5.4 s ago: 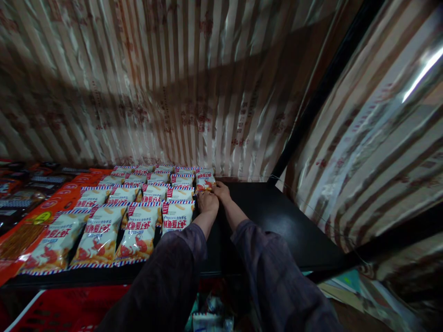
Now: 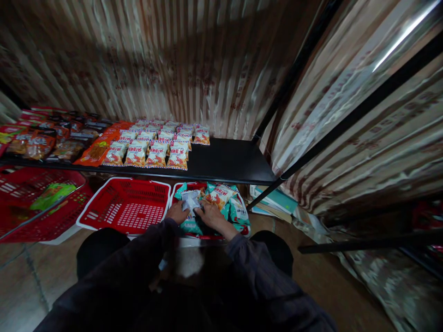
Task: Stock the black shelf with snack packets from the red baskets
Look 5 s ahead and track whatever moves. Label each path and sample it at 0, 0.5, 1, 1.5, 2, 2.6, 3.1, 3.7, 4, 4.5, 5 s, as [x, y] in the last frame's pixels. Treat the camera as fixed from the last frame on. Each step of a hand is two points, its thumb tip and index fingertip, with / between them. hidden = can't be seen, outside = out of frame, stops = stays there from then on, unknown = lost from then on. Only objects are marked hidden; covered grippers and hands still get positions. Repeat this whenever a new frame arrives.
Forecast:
white and orange snack packet with striped edges: [190, 201] [191, 187] [200, 178] [203, 173] [203, 168] [202, 166] [203, 167] [206, 167] [199, 159] stops
left hand: [188, 210]/[185, 203] [187, 184]/[180, 180] [200, 175]/[197, 171] [205, 172]/[202, 165] [202, 171]/[203, 167] [200, 168]/[200, 165] [203, 172]/[202, 169] [204, 172]/[202, 167] [199, 165]/[197, 160] [193, 163]/[195, 157] [190, 163]/[192, 157]
right hand: [197, 209]/[198, 204] [199, 194]/[202, 193] [216, 169]/[214, 166] [213, 161]/[213, 164] [216, 154]/[213, 156] [207, 162]/[207, 155] [213, 155]/[210, 160] [218, 155]/[216, 156] [209, 160]/[212, 152] [210, 161]/[208, 154] [212, 160]/[212, 151]

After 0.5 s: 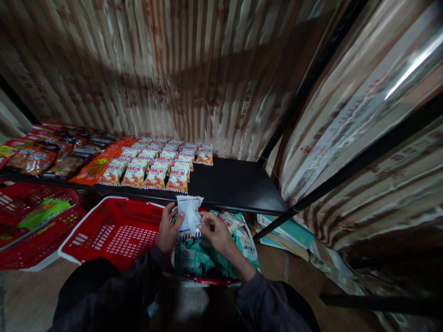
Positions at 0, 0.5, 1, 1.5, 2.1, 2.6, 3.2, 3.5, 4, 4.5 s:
white and orange snack packet with striped edges: [189, 216] [200, 205] [204, 200] [204, 193] [202, 191] [204, 193] [207, 192] [200, 184] stops
left hand: [184, 213]/[177, 205] [200, 203]/[197, 195] [205, 200]/[203, 190] [202, 198]/[203, 192] [200, 195]/[200, 189] [203, 200]/[202, 194] [204, 200]/[203, 192] [199, 192]/[197, 184] [192, 189]/[195, 181] [189, 188]/[192, 180]
right hand: [198, 225]/[201, 224] [218, 196]/[216, 191] [215, 187]/[215, 190] [218, 180]/[215, 180] [207, 189]/[208, 179] [215, 181]/[212, 185] [220, 180]/[218, 180] [210, 186]/[214, 176] [211, 187]/[209, 178] [213, 186]/[213, 175]

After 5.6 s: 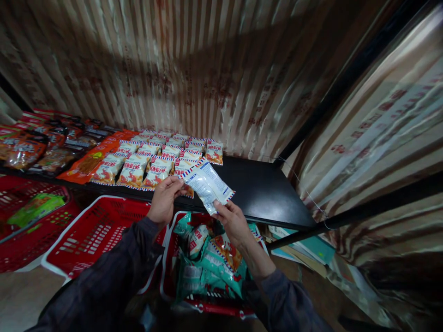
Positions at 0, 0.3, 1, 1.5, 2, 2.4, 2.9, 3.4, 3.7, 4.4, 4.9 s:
white and orange snack packet with striped edges: [208, 186] [205, 192] [205, 195] [200, 198] [213, 188] [226, 205] [216, 187] [209, 182] [210, 183] [217, 184] [223, 182]
left hand: [186, 180]/[182, 182] [183, 179]/[178, 180] [185, 180]/[181, 184] [184, 177]/[180, 181] [210, 202]/[205, 196] [219, 218]/[218, 212] [209, 201]/[205, 198] [201, 193]/[196, 194] [202, 193]/[197, 193] [209, 204]/[217, 196] [205, 198]/[203, 190]
right hand: [214, 202]/[214, 199] [204, 216]/[204, 211] [203, 222]/[202, 215] [215, 211]/[210, 203] [227, 198]/[222, 194] [244, 189]/[242, 191] [235, 196]/[228, 197] [221, 203]/[217, 198] [224, 203]/[227, 183] [216, 213]/[222, 183] [237, 192]/[228, 187]

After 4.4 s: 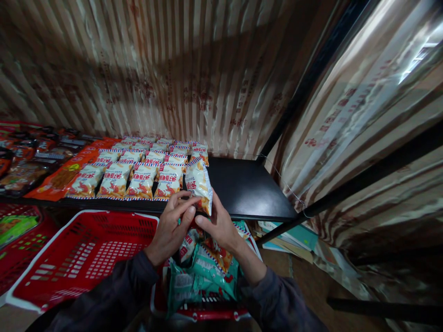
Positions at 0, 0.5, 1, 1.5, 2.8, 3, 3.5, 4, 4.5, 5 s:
white and orange snack packet with striped edges: [199, 186] [206, 184] [198, 188] [206, 192] [196, 192] [199, 196] [211, 160] [202, 157] stops
left hand: [192, 208]/[200, 198] [189, 202]/[188, 193] [192, 202]/[189, 197] [197, 207]/[195, 202] [191, 201]/[188, 198] [196, 203]/[194, 202] [205, 169]/[200, 161] [202, 166]/[198, 161] [202, 166]/[198, 164] [202, 166]/[197, 165]
right hand: [199, 216]/[204, 184] [220, 192]/[211, 188] [211, 196]/[205, 193] [214, 195]/[213, 191] [207, 207]/[205, 190] [212, 202]/[207, 196] [216, 166]/[216, 164] [208, 162]/[209, 159] [206, 165]/[207, 164] [206, 164]/[207, 159]

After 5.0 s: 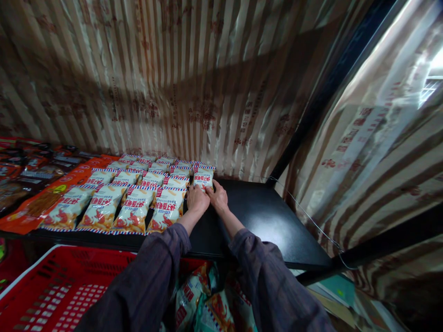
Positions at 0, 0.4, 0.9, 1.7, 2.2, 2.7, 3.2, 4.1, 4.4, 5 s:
white and orange snack packet with striped edges: [228, 306] [228, 306] [228, 306] [236, 304] [226, 322] [195, 267] [196, 270] [204, 282] [208, 273] [211, 270]
left hand: [204, 191]/[200, 189] [205, 191]/[199, 188] [206, 209]/[209, 203] [226, 319]/[219, 286] outside/[220, 301] [186, 293]/[180, 251] [184, 276]/[185, 255] [195, 301]/[196, 274] [190, 296]/[191, 273] [184, 290]/[187, 297]
right hand: [209, 188]/[210, 181] [208, 189]/[213, 180] [211, 199]/[210, 191] [255, 290]/[256, 274] [237, 298]/[232, 281] [212, 252]/[214, 232] [204, 252]/[206, 245] [210, 255]/[208, 252] [215, 246]/[214, 244] [223, 238]/[222, 238]

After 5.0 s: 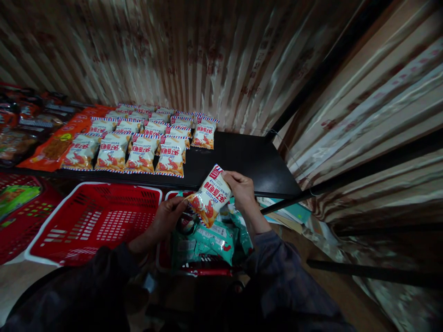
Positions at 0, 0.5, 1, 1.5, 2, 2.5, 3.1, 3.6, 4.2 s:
white and orange snack packet with striped edges: [210, 196] [195, 167] [194, 167] [186, 175] [184, 181] [181, 193] [193, 178] [195, 173] [183, 183]
left hand: [191, 202]/[192, 208] [178, 183]/[181, 181] [179, 186]/[182, 181] [170, 179]/[159, 160] [163, 168]/[158, 156] [167, 169]/[165, 170] [172, 167]/[168, 162] [168, 162]/[180, 162] [171, 164]/[171, 171]
right hand: [222, 173]/[221, 175] [209, 184]/[207, 177] [204, 189]/[203, 178] [203, 193]/[202, 180] [205, 195]/[207, 191] [205, 196]/[205, 191] [223, 182]/[222, 180] [200, 206]/[188, 205] [205, 200]/[204, 189]

